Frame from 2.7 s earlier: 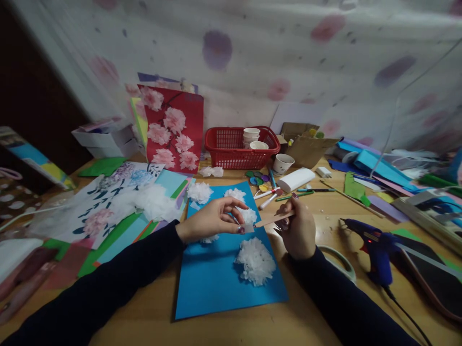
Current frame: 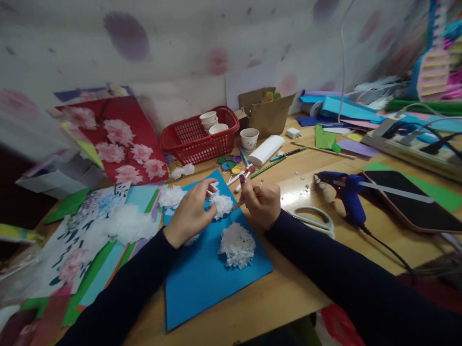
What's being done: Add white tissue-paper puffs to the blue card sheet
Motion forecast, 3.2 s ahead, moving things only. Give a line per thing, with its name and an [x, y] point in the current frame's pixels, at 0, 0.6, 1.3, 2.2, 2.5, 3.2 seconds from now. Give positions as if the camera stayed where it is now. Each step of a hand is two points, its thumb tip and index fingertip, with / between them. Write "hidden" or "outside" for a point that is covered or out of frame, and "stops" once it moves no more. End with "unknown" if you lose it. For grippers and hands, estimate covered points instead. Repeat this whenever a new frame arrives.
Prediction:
thin tan stick-like pen: [241, 202] [236, 203] [242, 196] [239, 200] [234, 203] [246, 191]
left hand: [212, 205]/[218, 182] [203, 217]/[207, 183] unknown
right hand: [242, 181]/[243, 203] [238, 184]/[236, 203] [258, 166]/[248, 192] [244, 178]/[239, 200] [238, 184]/[236, 204] [264, 159]/[255, 184]

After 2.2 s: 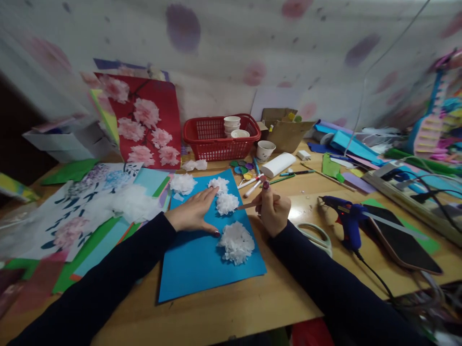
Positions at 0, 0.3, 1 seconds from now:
thin tan stick-like pen: [255, 204] [250, 206] [263, 197]
right hand: [266, 185]/[254, 204] [260, 189]/[250, 207] [287, 172]/[273, 193]

